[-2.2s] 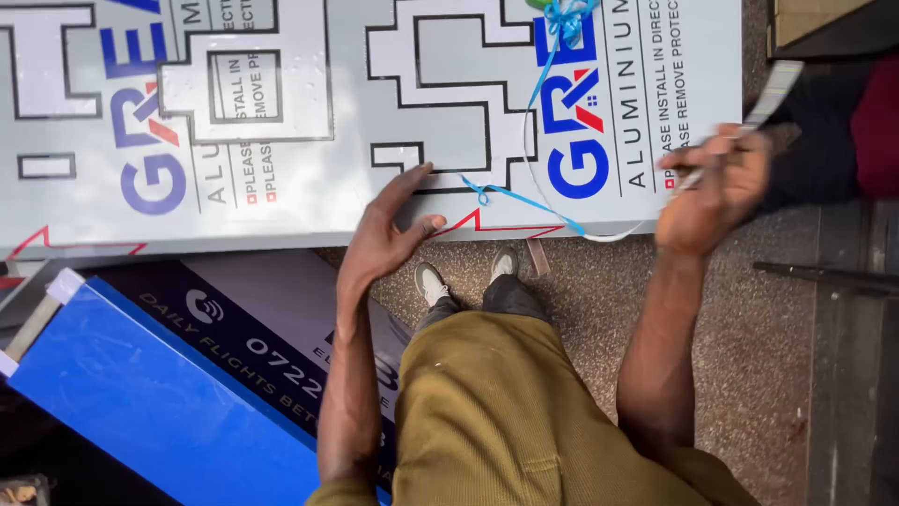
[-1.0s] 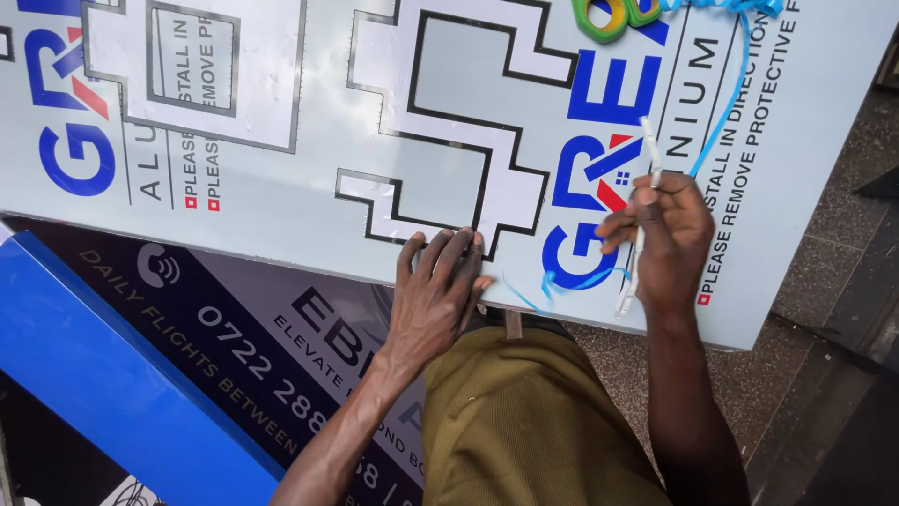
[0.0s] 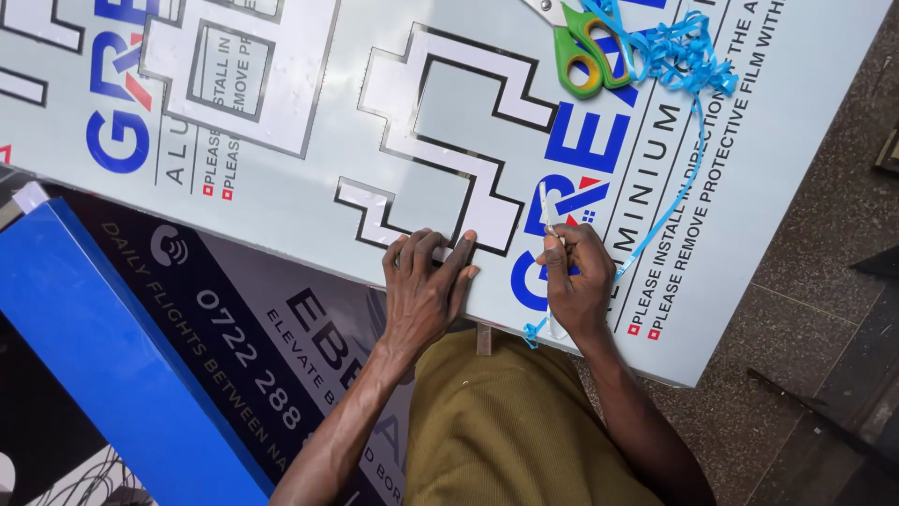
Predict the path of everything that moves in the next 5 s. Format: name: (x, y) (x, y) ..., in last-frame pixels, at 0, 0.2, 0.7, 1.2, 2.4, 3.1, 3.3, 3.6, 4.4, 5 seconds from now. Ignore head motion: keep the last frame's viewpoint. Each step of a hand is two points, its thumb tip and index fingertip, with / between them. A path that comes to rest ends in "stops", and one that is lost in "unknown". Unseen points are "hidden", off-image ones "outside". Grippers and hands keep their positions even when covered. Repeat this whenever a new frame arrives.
white LED strip: (553, 246) (557, 241) (551, 235) (431, 234) (368, 261) (413, 217) (400, 205) (366, 196) (362, 210) (360, 202)
curly blue tape backing strip: (666, 211) (666, 215) (664, 233) (537, 208) (498, 243) stops
left hand: (475, 268)/(469, 234) (477, 261)/(474, 230) (497, 201)/(487, 157) (436, 206)/(451, 205) (351, 263)/(336, 227) (359, 232)/(364, 203) (363, 232)/(365, 197) (348, 239)/(346, 207) (309, 214)/(313, 201) (329, 223)/(335, 192)
right hand: (557, 236)/(549, 232) (562, 237)/(555, 230) (555, 231)/(550, 225) (435, 221)/(427, 209) (352, 263)/(359, 243) (403, 190)/(408, 189) (397, 197)/(402, 194) (367, 199)/(372, 198) (367, 213)/(366, 213) (373, 205)/(374, 203)

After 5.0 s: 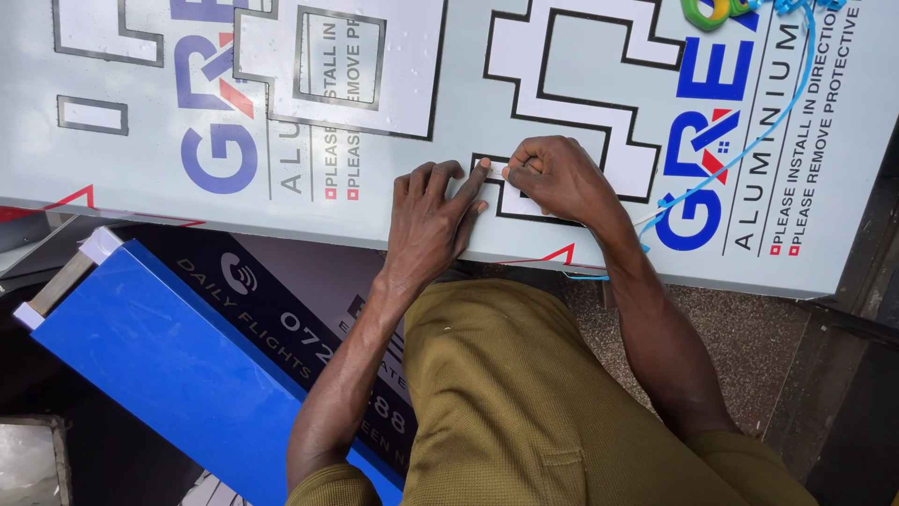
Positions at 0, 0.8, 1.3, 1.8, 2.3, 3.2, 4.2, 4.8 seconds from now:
white LED strip: (506, 173) (524, 171) (535, 183) (539, 182) (542, 185) (513, 189) (510, 195) (510, 224)
left hand: (482, 200)/(487, 165) (520, 211)/(512, 177) (503, 175)/(505, 176) (500, 175)/(512, 171) (495, 181)/(508, 176) (502, 176)/(504, 180) (515, 174)/(510, 161) (507, 210)/(507, 213)
right hand: (516, 174)/(510, 173) (536, 169)/(545, 179) (547, 176)/(538, 158) (550, 183)/(539, 170) (546, 190)/(538, 177) (507, 217)/(508, 187) (507, 227)/(502, 204) (522, 232)/(512, 227)

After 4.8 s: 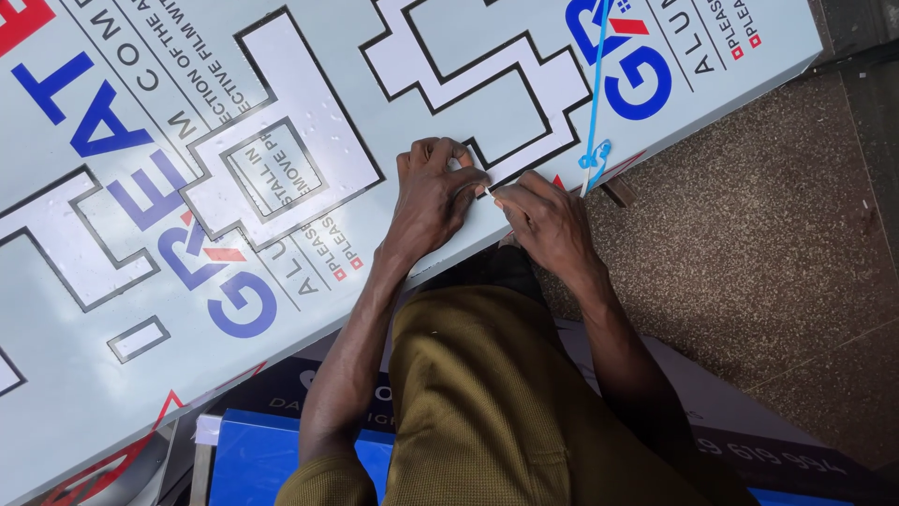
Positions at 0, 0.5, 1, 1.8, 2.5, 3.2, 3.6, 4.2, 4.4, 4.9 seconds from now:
white LED strip: (492, 197) (516, 168) (506, 209) (517, 207) (509, 207) (507, 171) (508, 170) (524, 156) (527, 152) (566, 131)
left hand: (482, 188)/(483, 190) (481, 187)/(479, 187) (475, 188)/(477, 188) (479, 184)/(476, 186) (478, 179)/(485, 173) (478, 190)/(479, 179) (487, 179)/(480, 166) (489, 180)/(478, 169) (502, 169)/(482, 160) (534, 149)/(500, 148)
right hand: (505, 197)/(494, 199) (508, 165)/(509, 165) (493, 216)/(494, 215) (502, 210)/(503, 207) (497, 211)/(502, 207) (504, 172)/(510, 168) (506, 170)/(510, 167) (528, 156)/(528, 154) (528, 153)/(529, 141) (584, 123)/(578, 117)

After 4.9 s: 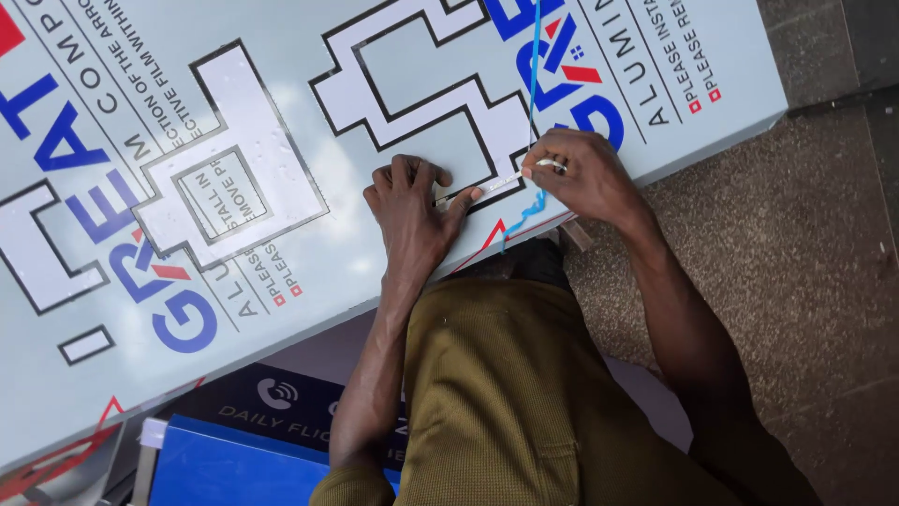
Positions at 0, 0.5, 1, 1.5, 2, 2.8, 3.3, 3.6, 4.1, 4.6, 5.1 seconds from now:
white LED strip: (513, 179) (537, 173) (537, 164) (510, 156) (501, 157) (507, 111) (495, 139) (494, 139) (497, 142) (502, 137) (506, 139)
curly blue tape backing strip: (534, 98) (534, 98) (534, 98) (524, 114) (508, 123) (525, 45) (476, 71) (489, 75) (524, 83) stops
left hand: (479, 194)/(444, 191) (517, 203)/(502, 188) (515, 196)/(510, 188) (514, 182)/(508, 188) (510, 184)/(513, 175) (513, 196)/(513, 177) (503, 155)/(500, 163) (502, 158)/(500, 160) (500, 148)/(499, 151) stops
right hand: (532, 171)/(526, 165) (560, 162)/(557, 163) (554, 149)/(555, 143) (512, 131)/(513, 127) (503, 135)/(506, 126) (525, 14)/(516, 17) (498, 117)/(484, 129) (494, 114)/(496, 121) (497, 127)/(499, 129) (507, 122)/(500, 132) (516, 119)/(510, 131)

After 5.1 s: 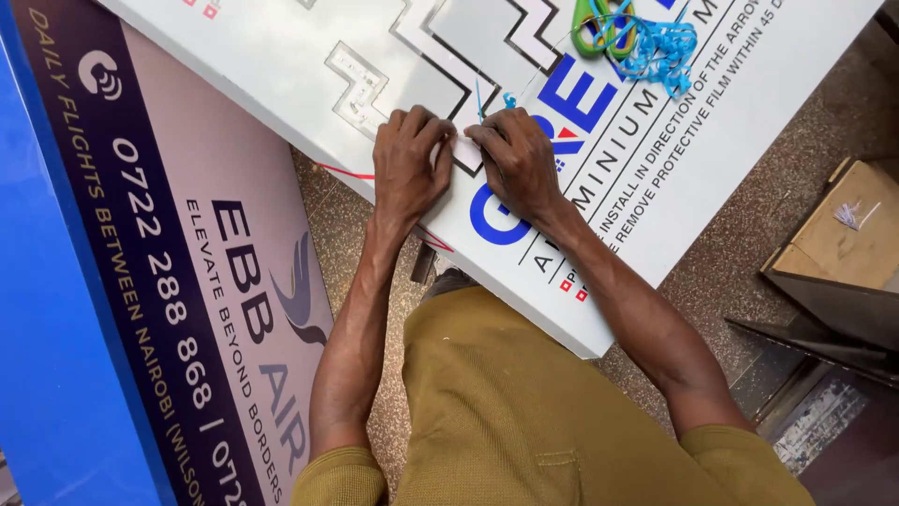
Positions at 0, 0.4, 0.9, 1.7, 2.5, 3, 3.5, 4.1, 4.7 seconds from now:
white LED strip: (461, 138) (455, 130) (452, 139) (457, 145) (476, 155) (481, 167) (481, 169) (475, 161) (471, 155)
curly blue tape backing strip: (503, 103) (503, 103) (503, 103) (503, 103) (552, 124) (585, 143) stops
left hand: (454, 139)/(451, 138) (453, 140)/(448, 142) (446, 137)/(449, 129) (456, 135)/(446, 135) (463, 138)/(454, 141) (468, 147)/(458, 142) (476, 159)/(474, 158) (468, 150)/(466, 110) (469, 158)/(469, 118)
right hand: (480, 135)/(468, 134) (474, 125)/(465, 126) (477, 153)/(461, 148) (482, 161)/(465, 155) (590, 127)/(592, 118) (502, 166)/(500, 157) (488, 178)/(481, 161) (486, 154)/(489, 156) (479, 147)/(490, 145)

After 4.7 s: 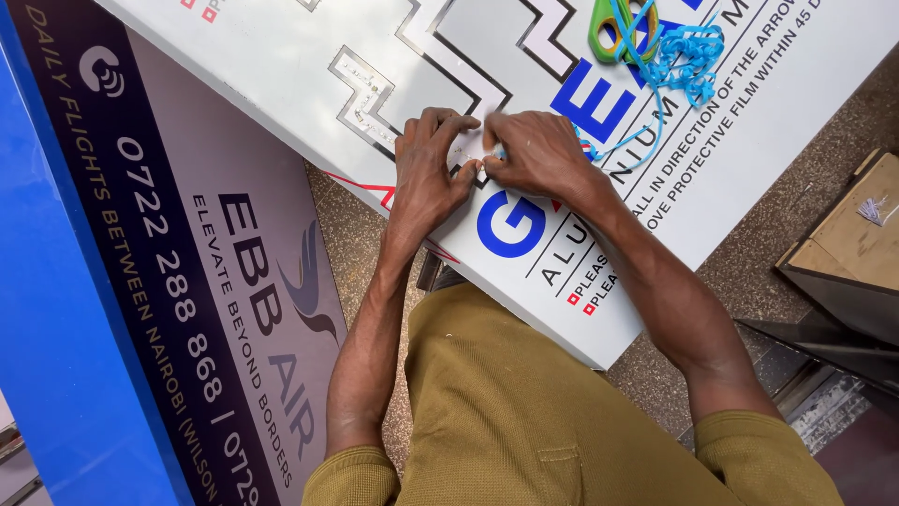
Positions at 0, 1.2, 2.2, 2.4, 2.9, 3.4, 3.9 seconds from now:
white LED strip: (480, 163) (524, 132) (510, 127) (505, 140) (494, 135) (494, 134) (463, 80)
curly blue tape backing strip: (597, 155) (563, 113) (550, 100) (548, 105) (540, 113) (540, 117) outside
left hand: (479, 166)/(478, 126) (542, 110)/(529, 105) (494, 127)/(496, 103) (494, 131)/(493, 110) (490, 131)/(496, 115) (484, 129)/(492, 115) outside
right hand: (489, 155)/(500, 153) (518, 149)/(549, 93) (510, 161)/(518, 140) (501, 158)/(505, 139) (510, 152)/(499, 137) (507, 152)/(493, 143) (503, 155)/(491, 144)

